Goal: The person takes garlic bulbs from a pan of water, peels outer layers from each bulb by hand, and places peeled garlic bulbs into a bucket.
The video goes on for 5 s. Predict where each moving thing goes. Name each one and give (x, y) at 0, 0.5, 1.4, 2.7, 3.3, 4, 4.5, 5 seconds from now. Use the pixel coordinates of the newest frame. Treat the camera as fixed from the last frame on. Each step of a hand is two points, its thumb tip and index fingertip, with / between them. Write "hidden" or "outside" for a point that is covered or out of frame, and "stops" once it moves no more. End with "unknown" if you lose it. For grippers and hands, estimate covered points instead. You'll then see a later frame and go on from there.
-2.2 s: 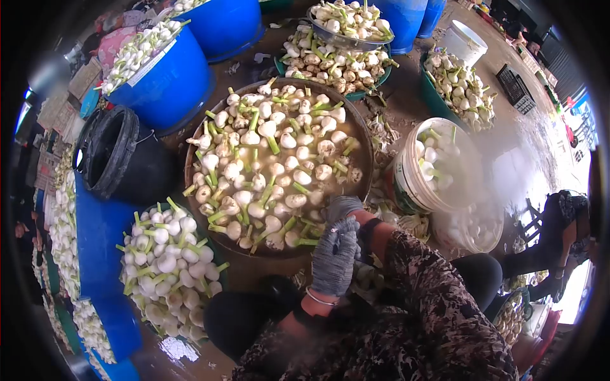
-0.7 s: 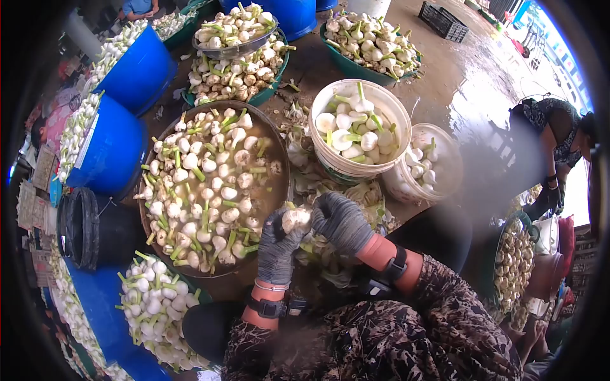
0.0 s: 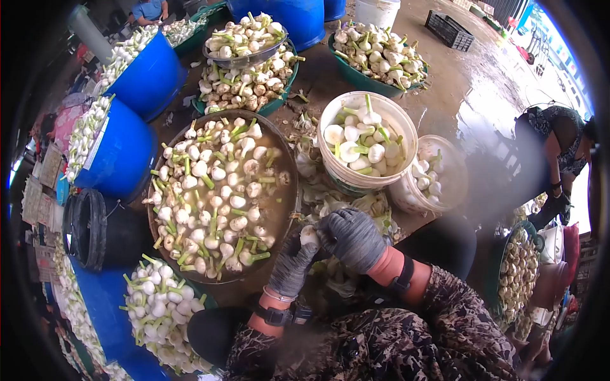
garlic bulb with green stem: hidden hidden hidden (270, 217) (309, 230) (301, 235) (315, 249) (308, 249)
left hand: (313, 238)/(317, 229) (321, 246)/(316, 227) (283, 227)/(306, 229) (268, 236)/(252, 220) (313, 239)/(301, 218) (292, 242)/(297, 218) (324, 262)/(317, 232) (296, 239)/(302, 226)
right hand: (322, 236)/(324, 226) (321, 229)/(325, 223) (318, 249)/(322, 228) (268, 205)/(275, 219) (330, 224)/(333, 218) (340, 212)/(343, 202) (322, 237)/(326, 232) (319, 251)/(318, 250)

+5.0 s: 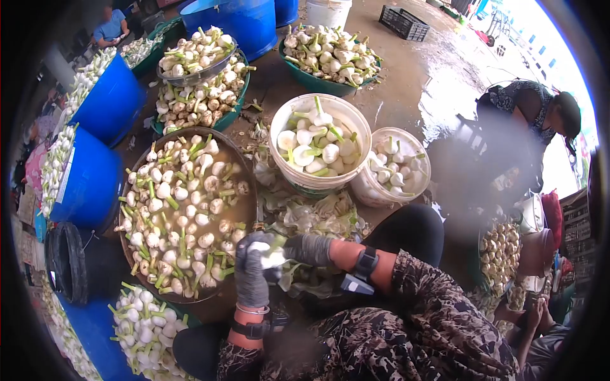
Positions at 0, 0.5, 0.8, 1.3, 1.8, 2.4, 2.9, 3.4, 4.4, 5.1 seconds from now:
garlic bulb with green stem: (272, 257) (294, 226) hidden hidden hidden hidden hidden hidden hidden hidden
garlic bulb with green stem: hidden hidden hidden hidden hidden hidden (264, 222) (257, 238) (264, 252) (265, 257)
left hand: (255, 249)/(260, 236) (275, 247)/(274, 234) (258, 251)/(257, 238) (268, 249)/(265, 236) (286, 252)/(284, 240) (237, 218)/(230, 220) (268, 234)/(246, 207) (257, 248)/(250, 234) (262, 256)/(265, 237) (263, 264)/(271, 243)
right hand: (284, 257)/(283, 257) (299, 214)/(308, 208) (344, 149)/(350, 140) (331, 132)/(330, 129) (319, 140)/(315, 132) (388, 143)/(391, 129) (260, 240)/(261, 214) (268, 251)/(263, 217) (285, 243)/(278, 231) (283, 246)/(284, 238)

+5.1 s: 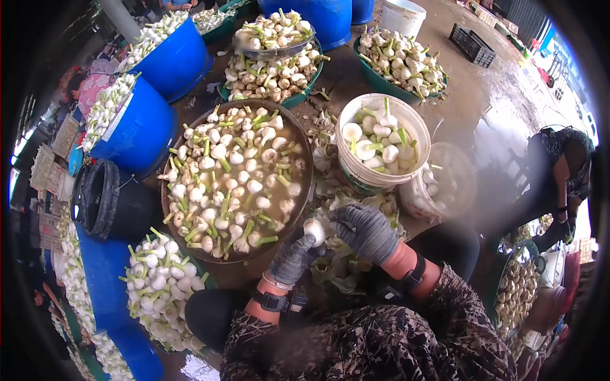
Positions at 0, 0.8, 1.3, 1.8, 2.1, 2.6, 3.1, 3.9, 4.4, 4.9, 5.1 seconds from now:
garlic bulb with green stem: (314, 231) (321, 239) (318, 240) (328, 241) (318, 232) (336, 231) (338, 228) hidden hidden hidden hidden
garlic bulb with green stem: (287, 205) (287, 205) (287, 205) (287, 205) (287, 205) (287, 205) (287, 205) (297, 211) (305, 216) (315, 216) (312, 217)
left hand: (311, 236)/(321, 220) (330, 251)/(329, 217) (324, 253)/(324, 216) (334, 251)/(329, 214) (325, 231)/(322, 214) (336, 236)/(333, 204) (340, 233)/(330, 201) (277, 227)/(274, 215) (297, 221)/(302, 210) (315, 221)/(309, 208) (310, 224)/(310, 209)
right hand: (335, 223)/(337, 217) (330, 232)/(330, 230) (332, 238)/(334, 231) (334, 228)/(337, 225) (333, 238)/(336, 223) (354, 209)/(354, 213) (347, 213)/(338, 203) (275, 211)/(280, 199) (312, 230)/(308, 196) (331, 212)/(336, 211) (346, 199)/(350, 199)

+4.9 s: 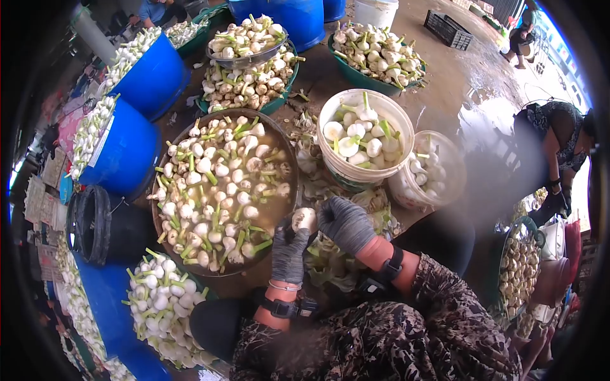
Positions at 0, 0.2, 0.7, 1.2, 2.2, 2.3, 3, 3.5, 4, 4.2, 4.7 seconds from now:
garlic bulb with green stem: (304, 220) (301, 222) (302, 218) (307, 222) (312, 238) (316, 241) (318, 236) (327, 192) hidden hidden hidden
garlic bulb with green stem: (283, 190) (283, 190) (283, 190) (283, 190) (283, 190) (283, 190) (283, 190) (283, 190) (278, 197) (276, 199) (302, 218)
left hand: (304, 226)/(297, 213) (299, 229)/(297, 214) (303, 225)/(294, 210) (305, 227)/(301, 213) (323, 248)/(319, 224) (329, 251)/(323, 223) (320, 241)/(316, 218) (319, 240)/(292, 209) (264, 236)/(260, 223) (263, 235)/(255, 224) (300, 227)/(292, 213)
right hand: (319, 215)/(324, 213) (334, 199)/(337, 199) (319, 216)/(324, 212) (323, 212)/(328, 209) (325, 235)/(327, 228) (324, 236)/(326, 229) (340, 207)/(342, 209) (325, 192)/(329, 182) (269, 200)/(273, 187) (268, 190)/(276, 187) (318, 206)/(318, 201)

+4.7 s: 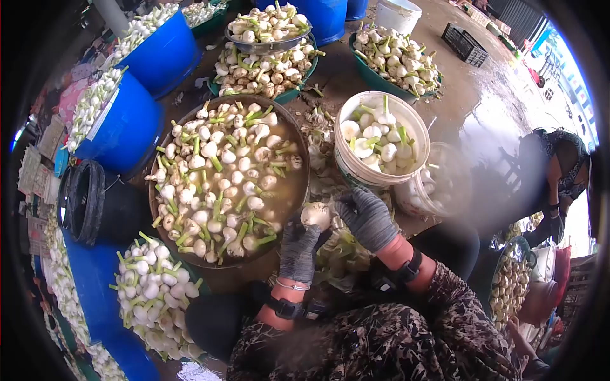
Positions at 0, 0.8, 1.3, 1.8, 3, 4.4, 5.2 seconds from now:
garlic bulb with green stem: (315, 216) (315, 220) (310, 219) (306, 219) (324, 240) (388, 133) (388, 133)
left hand: (314, 226)/(305, 210) (322, 228)/(311, 212) (306, 226)/(310, 211) (315, 224)/(310, 208) (352, 254)/(332, 211) (290, 229)/(286, 216) (311, 222)/(303, 211)
right hand: (337, 206)/(336, 200) (333, 218)/(339, 213) (369, 186)/(374, 181) (342, 215)/(346, 214) (339, 218)/(342, 214) (274, 198)/(280, 188) (329, 212)/(332, 208)

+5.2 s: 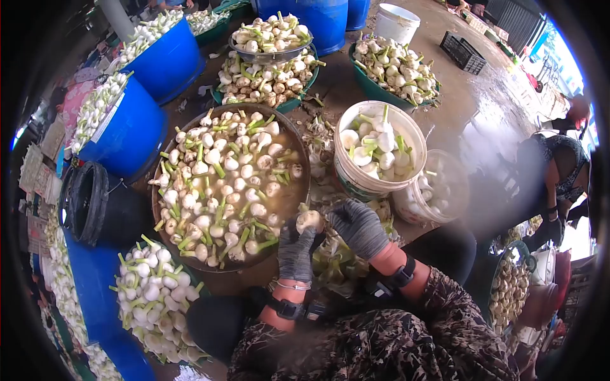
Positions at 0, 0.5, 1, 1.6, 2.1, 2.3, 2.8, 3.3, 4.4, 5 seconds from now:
garlic bulb with green stem: (309, 222) (311, 227) (310, 230) (314, 229) (318, 230) (315, 232) (322, 243) (328, 248) (329, 251) (333, 256)
left hand: (312, 226)/(303, 216) (314, 234)/(305, 220) (320, 233)/(307, 222) (318, 236)/(309, 217) (323, 237)/(315, 222) (311, 240)/(312, 218) (332, 254)/(327, 226) (337, 258)/(328, 223) (337, 253)/(339, 236) (337, 263)/(337, 234)
right hand: (329, 216)/(332, 213) (348, 206)/(351, 205) (326, 227)/(331, 220) (358, 199)/(360, 196) (344, 213)/(348, 209) (370, 197)/(372, 193) (335, 242)/(335, 232) (342, 244)/(343, 237) (337, 247)/(346, 241) (338, 246)/(344, 241)

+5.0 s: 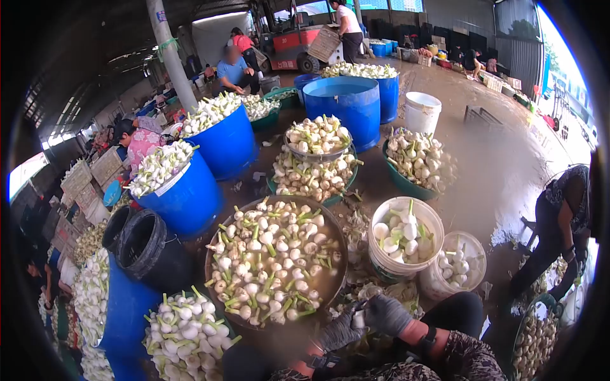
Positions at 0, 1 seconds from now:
garlic bulb with green stem: (359, 319) (364, 307)

